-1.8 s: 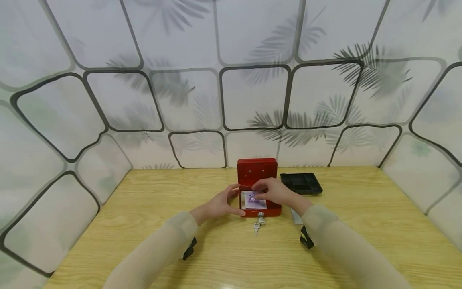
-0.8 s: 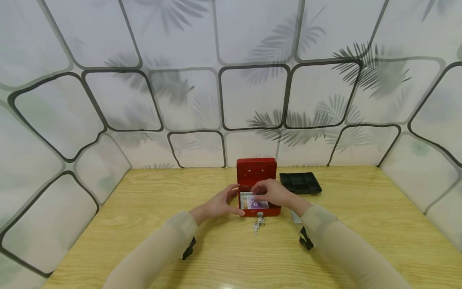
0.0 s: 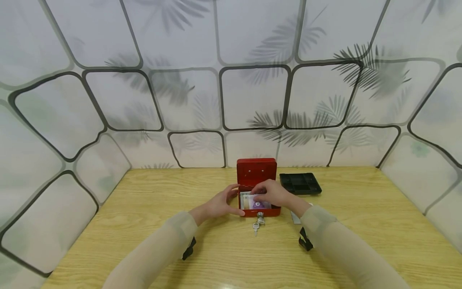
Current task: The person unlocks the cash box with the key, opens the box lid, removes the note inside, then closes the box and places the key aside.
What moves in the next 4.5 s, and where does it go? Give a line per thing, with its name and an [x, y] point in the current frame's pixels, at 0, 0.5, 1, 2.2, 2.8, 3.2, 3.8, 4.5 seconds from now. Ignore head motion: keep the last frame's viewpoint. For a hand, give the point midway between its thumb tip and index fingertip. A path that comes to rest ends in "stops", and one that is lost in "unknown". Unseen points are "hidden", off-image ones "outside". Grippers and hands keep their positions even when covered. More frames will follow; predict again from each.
purple folded banknote: [258, 203] [259, 202] [262, 196] [310, 192] [334, 201] [336, 210] stops
right hand: [251, 197] [251, 197] [254, 187] [301, 181] [323, 190] [324, 198] [322, 204] [315, 195]

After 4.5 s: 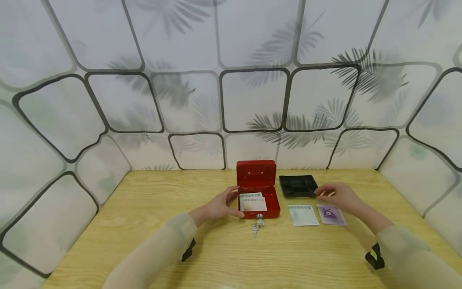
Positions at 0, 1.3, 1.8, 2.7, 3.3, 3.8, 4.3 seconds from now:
tan folded banknote: [254, 204] [255, 204] [254, 204] [254, 203] [255, 202] [261, 194] [282, 192]
right hand: [315, 196] [254, 197] [252, 200] [252, 197] [252, 194] [259, 184] [279, 182]

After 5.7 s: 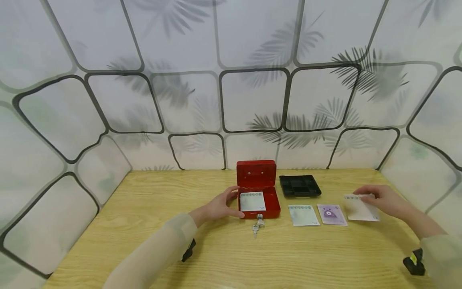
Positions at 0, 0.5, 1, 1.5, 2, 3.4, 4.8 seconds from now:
right hand: [356, 195] [354, 204] [353, 207] [345, 196] [304, 188] [255, 198] [252, 200]

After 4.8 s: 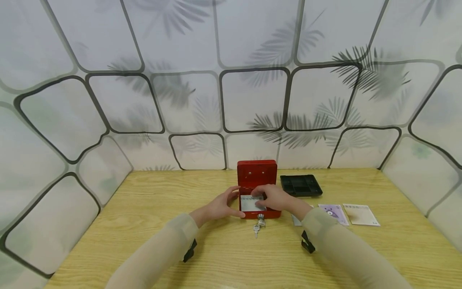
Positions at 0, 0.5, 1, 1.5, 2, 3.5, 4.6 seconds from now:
pale green folded banknote: [253, 203] [252, 203] [253, 203] [253, 203] [254, 200] [309, 228] [308, 243]
right hand: [253, 200] [252, 199] [253, 198] [252, 198] [254, 191] [306, 214] [303, 232]

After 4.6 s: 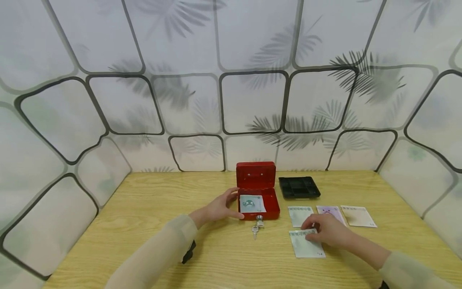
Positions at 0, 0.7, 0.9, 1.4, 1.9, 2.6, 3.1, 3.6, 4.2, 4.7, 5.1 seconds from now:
right hand: [302, 233] [295, 217] [283, 208] [257, 195] [251, 198] [250, 200] [250, 198] [250, 198] [249, 198] [250, 193] [252, 188]

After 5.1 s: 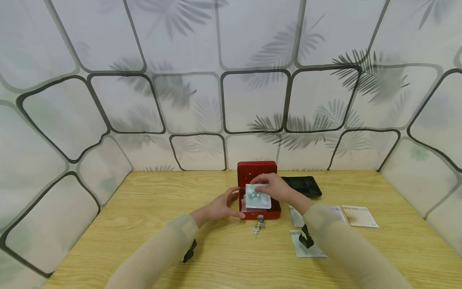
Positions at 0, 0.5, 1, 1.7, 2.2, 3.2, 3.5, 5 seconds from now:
blue-green folded banknote with emblem: [258, 196] [268, 196] [293, 201] [342, 222] [354, 229] [348, 242] [347, 243] hidden
right hand: [253, 187] [262, 186] [286, 190] [333, 207] [343, 215] [335, 231] [335, 233] [263, 196]

